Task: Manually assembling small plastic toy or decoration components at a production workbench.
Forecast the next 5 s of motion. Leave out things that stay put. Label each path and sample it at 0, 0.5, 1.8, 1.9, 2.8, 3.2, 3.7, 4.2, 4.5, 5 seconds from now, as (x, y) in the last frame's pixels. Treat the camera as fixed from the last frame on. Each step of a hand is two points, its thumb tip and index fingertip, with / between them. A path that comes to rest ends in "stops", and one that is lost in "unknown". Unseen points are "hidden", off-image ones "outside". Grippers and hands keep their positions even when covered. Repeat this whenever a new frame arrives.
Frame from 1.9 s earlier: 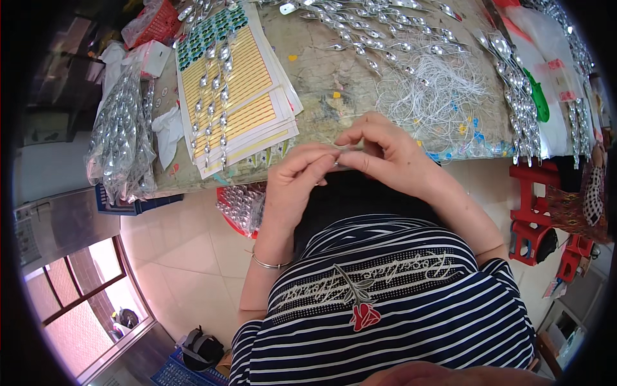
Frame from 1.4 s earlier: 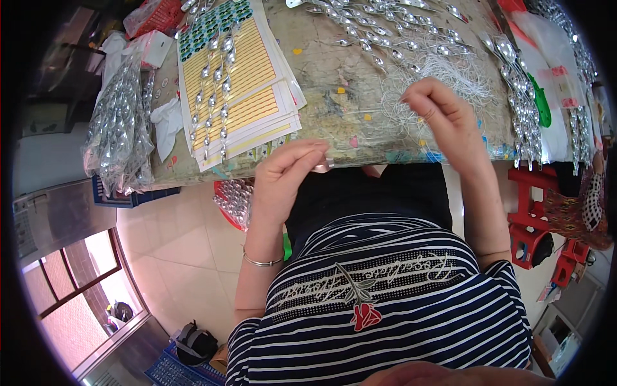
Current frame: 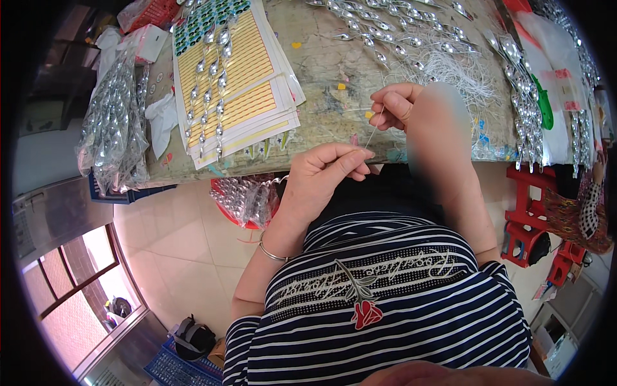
silver twisted spiral strip: (366, 166) (371, 163) (364, 159) (365, 159) (323, 152) (359, 143) (365, 153) (360, 152) (330, 163) (315, 164)
thin white string: (374, 129) (377, 122) (355, 143) (355, 143) (362, 132) (362, 144) (366, 149) (362, 145) (362, 148) (369, 144)
left hand: (358, 156)/(365, 156) (360, 153)/(369, 153) (359, 156)/(363, 158) (358, 157)/(362, 158) (351, 142)/(355, 139) (350, 153)/(355, 149) (361, 158)/(363, 155) (357, 158)/(359, 153) (362, 161)/(364, 156) (347, 155)/(348, 149)
right hand: (391, 93)/(376, 95) (395, 87)/(378, 88) (363, 143)/(356, 136) (362, 141)/(358, 135) (372, 128)/(364, 125) (380, 136)/(366, 135) (375, 146)/(372, 145) (379, 140)/(364, 142) (371, 152)/(363, 141) (390, 135)/(393, 136)

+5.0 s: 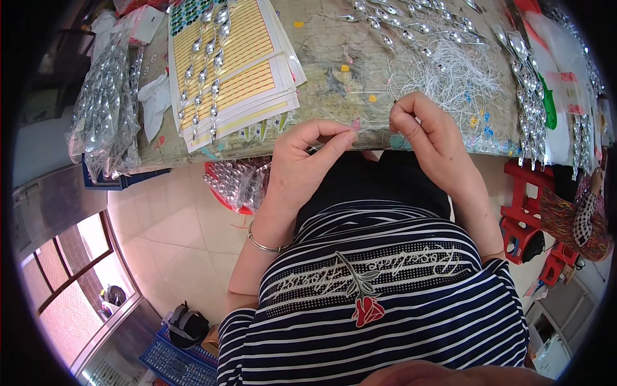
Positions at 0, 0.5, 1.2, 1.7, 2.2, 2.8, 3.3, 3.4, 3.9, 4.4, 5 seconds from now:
silver twisted spiral strip: (314, 148) (321, 146) (354, 127) (328, 142) (322, 148) (330, 148) (357, 138) (357, 139) (323, 145) (323, 145) (318, 153)
thin white string: (373, 128) (359, 124) (358, 122) (357, 129) (354, 124) (355, 127) (355, 123) (354, 123) (353, 126) (356, 128) (362, 131)
left hand: (350, 139)/(351, 133) (352, 135)/(355, 130) (350, 132)/(350, 134) (353, 136)/(356, 139) (352, 137)/(353, 132) (349, 137)/(349, 132) (348, 131)/(355, 131) (346, 131)/(353, 131) (347, 135)/(351, 132) (355, 138)/(358, 133) (350, 149)/(352, 146)
right hand: (396, 120)/(399, 121) (373, 136)/(371, 133) (373, 124)/(372, 124) (364, 118)/(357, 121) (371, 132)/(367, 123) (368, 131)/(369, 123) (364, 127)/(365, 125) (364, 127)/(363, 124) (369, 132)/(363, 126) (367, 130)/(363, 128) (374, 91)/(370, 101)

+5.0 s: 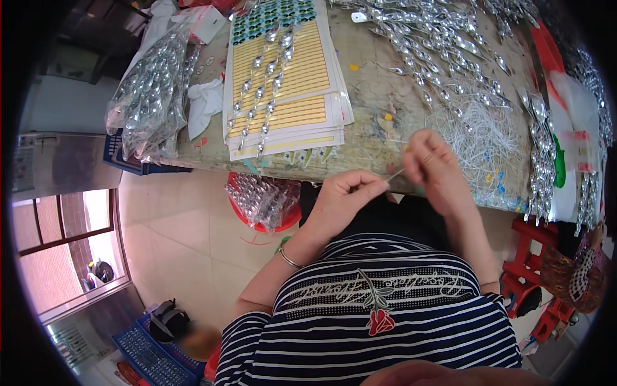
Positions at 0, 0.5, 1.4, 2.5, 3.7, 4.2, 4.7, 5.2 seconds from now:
silver twisted spiral strip: (355, 188) (317, 188) (302, 139) (275, 57) (262, 65) stops
silver twisted spiral strip: (413, 69) (413, 69) (413, 69) (424, 70) (334, 123) (364, 161) (366, 156) (342, 160)
thin white string: hidden hidden hidden hidden hidden (447, 121) (416, 191) (404, 162)
left hand: (382, 190)/(384, 188) (372, 200)/(377, 200) (296, 167)/(297, 157) (296, 80)/(287, 60) (351, 115)/(355, 96) (373, 169)/(376, 173) (389, 168)/(388, 153) (367, 166)/(366, 171)
right hand: (412, 144)/(407, 151) (455, 119)/(451, 129) (456, 84)/(446, 80) (439, 102)/(430, 108) (470, 144)/(467, 139) (439, 121)/(444, 117) (422, 160)/(419, 161) (431, 158)/(429, 162)

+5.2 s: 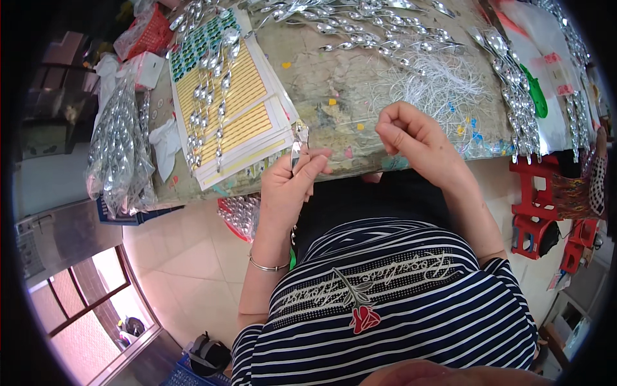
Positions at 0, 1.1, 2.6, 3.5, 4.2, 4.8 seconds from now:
silver twisted spiral strip: (297, 159) (324, 147) (332, 159) (333, 161) (333, 162) (328, 162)
thin white string: (355, 143) (362, 137) (345, 129) (340, 129) stops
left hand: (319, 158)/(322, 163) (322, 157)/(333, 150) (337, 172)/(342, 151) (332, 172)/(340, 159) (328, 173)/(339, 160) (324, 171)/(334, 165)
right hand: (381, 130)/(381, 134) (377, 134)/(369, 133) (356, 135)/(355, 130) (353, 132)/(354, 123) (351, 136)/(351, 126) (350, 139)/(350, 129)

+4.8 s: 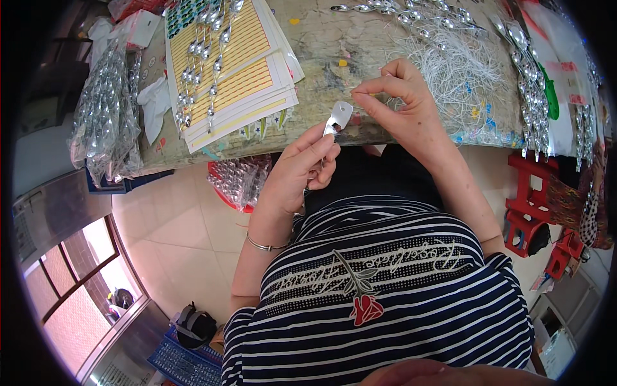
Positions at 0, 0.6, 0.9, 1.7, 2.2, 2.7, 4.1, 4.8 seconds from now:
silver twisted spiral strip: (334, 126) (319, 120) (322, 120) (326, 118) (320, 114) (312, 112) (320, 113) (322, 110)
thin white string: (348, 96) (343, 110) (343, 112) (350, 102) (352, 98) (353, 91) (342, 101) (339, 96)
left hand: (328, 137)/(339, 131) (315, 130)/(327, 124) (322, 134)/(329, 119) (329, 134)/(333, 119) (323, 132)/(325, 115) (314, 130)/(317, 113) (321, 134)/(317, 111) (326, 135)/(319, 109)
right hand: (361, 104)/(362, 93) (361, 118)/(362, 108) (359, 121)/(361, 115) (364, 108)/(366, 103) (365, 107)/(364, 106) (365, 100)/(365, 103) (359, 108)/(359, 109) (353, 105)/(355, 103)

